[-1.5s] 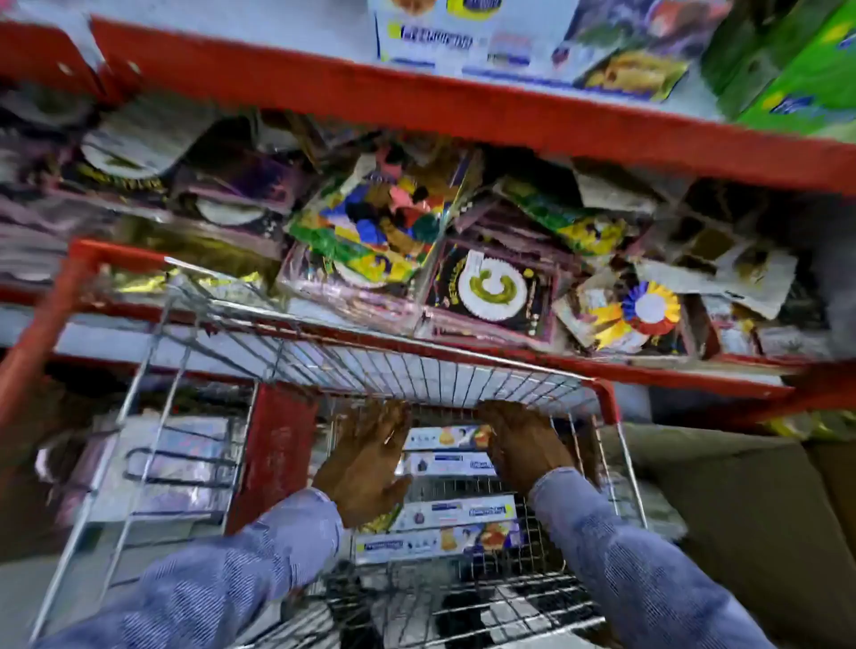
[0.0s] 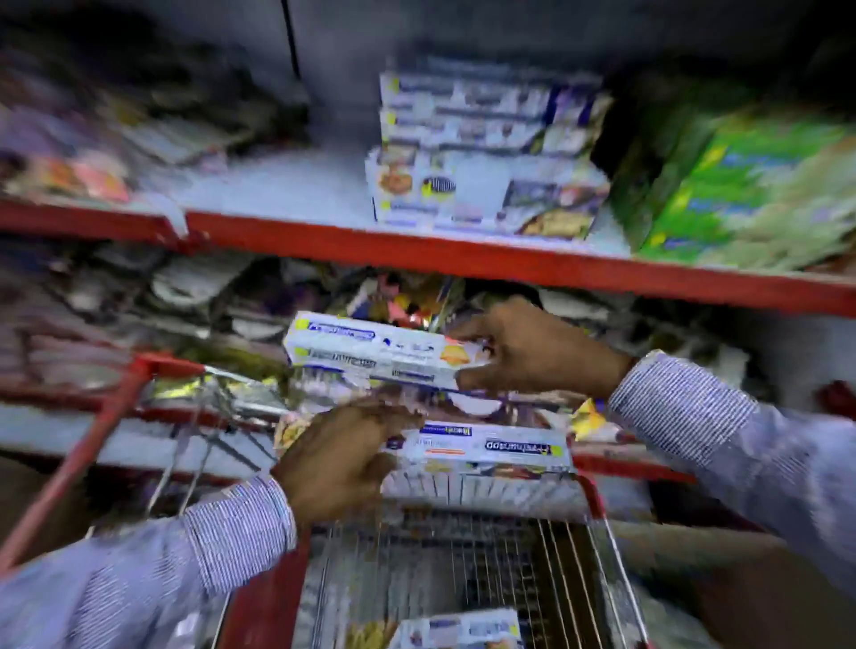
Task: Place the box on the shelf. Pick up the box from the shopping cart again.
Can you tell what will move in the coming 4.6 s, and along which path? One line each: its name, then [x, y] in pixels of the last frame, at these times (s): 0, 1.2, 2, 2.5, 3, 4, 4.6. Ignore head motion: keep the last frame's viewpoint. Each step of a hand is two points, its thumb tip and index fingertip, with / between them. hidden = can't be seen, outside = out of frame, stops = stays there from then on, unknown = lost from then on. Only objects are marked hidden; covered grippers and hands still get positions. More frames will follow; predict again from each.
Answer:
white Freshwrapp foil box: [399, 353] [486, 130] hidden hidden hidden hidden hidden
white Freshwrapp foil box: [428, 446] [487, 126] [499, 94] [528, 71] stops
white Freshwrapp foil box: [439, 632] [439, 632] [439, 632] [439, 632] [439, 632] [449, 571] [420, 404]
white Freshwrapp foil box: outside outside outside outside outside outside [439, 521]
left hand: [388, 464]/[422, 416] [446, 177]/[463, 146] [467, 153]/[487, 127] [481, 210]/[479, 143] [417, 517]/[404, 463] outside/[426, 634] [407, 535]/[433, 482]
right hand: [457, 379]/[456, 351] [511, 135]/[514, 131] [532, 146]/[522, 122] [523, 197]/[545, 134] [484, 520]/[471, 472] [460, 589]/[456, 557] [446, 421]/[447, 385]

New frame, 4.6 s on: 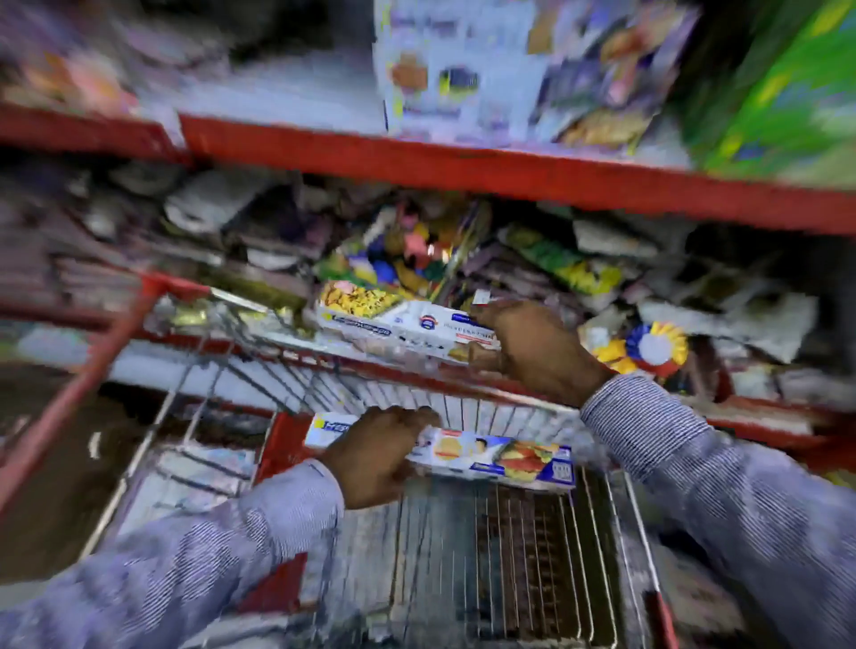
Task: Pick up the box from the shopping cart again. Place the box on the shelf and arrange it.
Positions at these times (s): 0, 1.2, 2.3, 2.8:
white Freshwrapp foil box: [425, 329] outside outside outside
white Freshwrapp foil box: [440, 451] outside outside outside
left hand: [410, 464]/[439, 415] [503, 10]/outside outside [487, 20]/outside
right hand: [454, 351]/[460, 313] outside outside outside

